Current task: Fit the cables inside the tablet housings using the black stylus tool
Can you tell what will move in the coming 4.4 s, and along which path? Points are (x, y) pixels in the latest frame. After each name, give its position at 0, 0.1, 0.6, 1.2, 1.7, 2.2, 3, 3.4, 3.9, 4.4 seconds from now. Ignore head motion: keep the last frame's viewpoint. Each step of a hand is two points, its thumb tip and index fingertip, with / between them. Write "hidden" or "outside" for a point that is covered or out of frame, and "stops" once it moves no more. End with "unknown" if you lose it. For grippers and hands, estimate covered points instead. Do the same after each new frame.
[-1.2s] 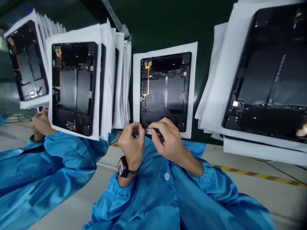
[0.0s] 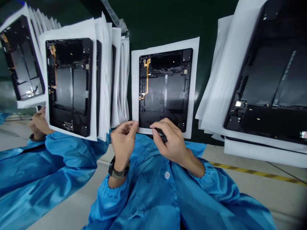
black stylus tool: (160, 132) (159, 132) (152, 131) (150, 128) (148, 125) (148, 124) (152, 122) (153, 122) (156, 122) (161, 124)
right hand: (155, 131)/(150, 129) (154, 131)/(150, 129) (147, 130)/(144, 131) (146, 126)/(142, 126) (142, 125)/(142, 124) (142, 121)/(142, 123) (146, 120)/(148, 122) (147, 120)/(148, 123) (150, 120)/(150, 124) (156, 121)/(155, 125)

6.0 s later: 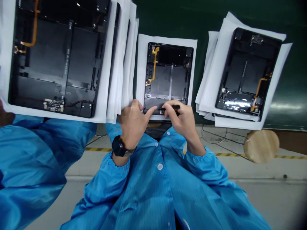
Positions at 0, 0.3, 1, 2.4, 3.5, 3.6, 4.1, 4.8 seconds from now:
black stylus tool: (172, 107) (172, 108) (173, 108) (170, 98) (173, 99) (172, 99) (171, 100) (173, 104)
right hand: (167, 105)/(163, 109) (168, 106)/(164, 111) (168, 106)/(165, 110) (163, 100)/(163, 105) (163, 98)/(164, 105) (163, 98)/(163, 105) (163, 100)/(163, 106) (165, 105)/(163, 109)

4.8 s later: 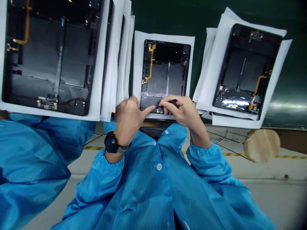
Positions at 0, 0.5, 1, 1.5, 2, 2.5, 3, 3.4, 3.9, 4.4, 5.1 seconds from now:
black stylus tool: (170, 102) (172, 106) (171, 107) (171, 110) (171, 110) (169, 104) (170, 104) (171, 104) (178, 104) (179, 104) (167, 114)
right hand: (161, 103)/(160, 107) (164, 105)/(160, 110) (164, 107)/(159, 110) (165, 108)/(161, 112) (165, 108)/(160, 111) (162, 102)/(159, 108) (164, 102)/(162, 107) (164, 102)/(162, 107) (171, 100)/(166, 105) (173, 100)/(167, 104) (162, 110)/(159, 113)

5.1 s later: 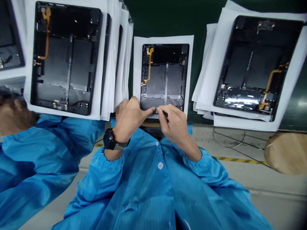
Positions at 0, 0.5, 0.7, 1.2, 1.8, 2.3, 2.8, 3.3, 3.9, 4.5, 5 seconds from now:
black tablet housing on white foam sheet: (165, 79) (165, 79) (165, 79) (165, 79) (165, 79) (165, 79) (165, 79) (165, 79) (165, 79) (164, 98) (133, 150)
black stylus tool: (164, 114) (165, 113) (165, 113) (166, 114) (165, 114) (165, 115) (172, 114) (189, 123) (199, 129) (193, 132) hidden
left hand: (153, 108)/(139, 109) (152, 108)/(139, 108) (151, 108)/(139, 108) (153, 108)/(139, 107) (152, 107)/(140, 107) (152, 108)/(139, 107) (147, 108)/(140, 109) (139, 115)/(135, 112) (138, 119)/(138, 121) (146, 123)/(147, 124) (77, 109)/(93, 111)
right hand: (159, 110)/(157, 113) (161, 110)/(158, 113) (161, 109)/(157, 112) (162, 110)/(158, 113) (162, 110)/(158, 113) (161, 111)/(156, 113) (168, 109)/(163, 110) (185, 120)/(179, 120) (196, 125)/(188, 125) (186, 132)/(187, 140) unknown

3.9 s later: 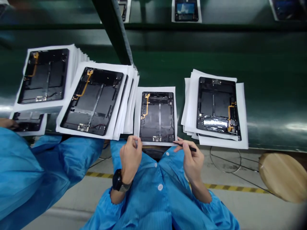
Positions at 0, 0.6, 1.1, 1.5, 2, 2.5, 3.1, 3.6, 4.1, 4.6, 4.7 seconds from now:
black tablet housing on white foam sheet: (157, 116) (161, 122) (151, 147) (100, 71) (93, 97) (94, 103) stops
black tablet housing on white foam sheet: (217, 105) (217, 105) (217, 105) (217, 105) (217, 105) (217, 105) (217, 105) (220, 110) (220, 108) (171, 120) (165, 122)
black stylus tool: (188, 147) (185, 151) hidden hidden hidden (154, 50) (218, 111) (256, 148) (262, 148) (202, 161) (200, 152)
left hand: (139, 139)/(138, 141) (147, 141)/(147, 143) (115, 130)/(117, 132) outside/(18, 86) (57, 118)/(62, 127) (61, 133)/(59, 133) (194, 127)/(189, 123) (201, 132)/(192, 132) (209, 123)/(201, 125) (171, 147)/(166, 143) (172, 149)/(167, 145)
right hand: (185, 143)/(180, 144) (180, 150)/(181, 159) unknown

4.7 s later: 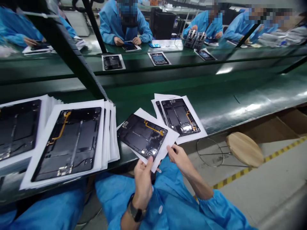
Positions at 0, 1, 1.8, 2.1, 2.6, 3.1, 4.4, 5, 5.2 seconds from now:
black tablet housing on white foam sheet: (142, 136) (152, 136) (142, 130) (140, 128) stops
black stylus tool: (174, 149) hidden hidden (160, 134) (149, 144) (148, 143) (147, 145) (150, 145) (152, 144)
left hand: (154, 156)/(151, 155) (144, 148)/(139, 144) (139, 154)/(138, 148) (133, 156)/(135, 148) (130, 152)/(133, 149) (131, 151)/(132, 151) (132, 152)/(127, 153) (132, 153)/(127, 150) (131, 153)/(127, 150)
right hand: (168, 145)/(166, 150) (147, 120)/(147, 116) (144, 101)/(144, 108) (156, 130)/(156, 138) (145, 144)/(144, 146) (143, 144)/(143, 146) (142, 146)/(142, 147) (147, 146)/(145, 148) (148, 145)/(147, 147)

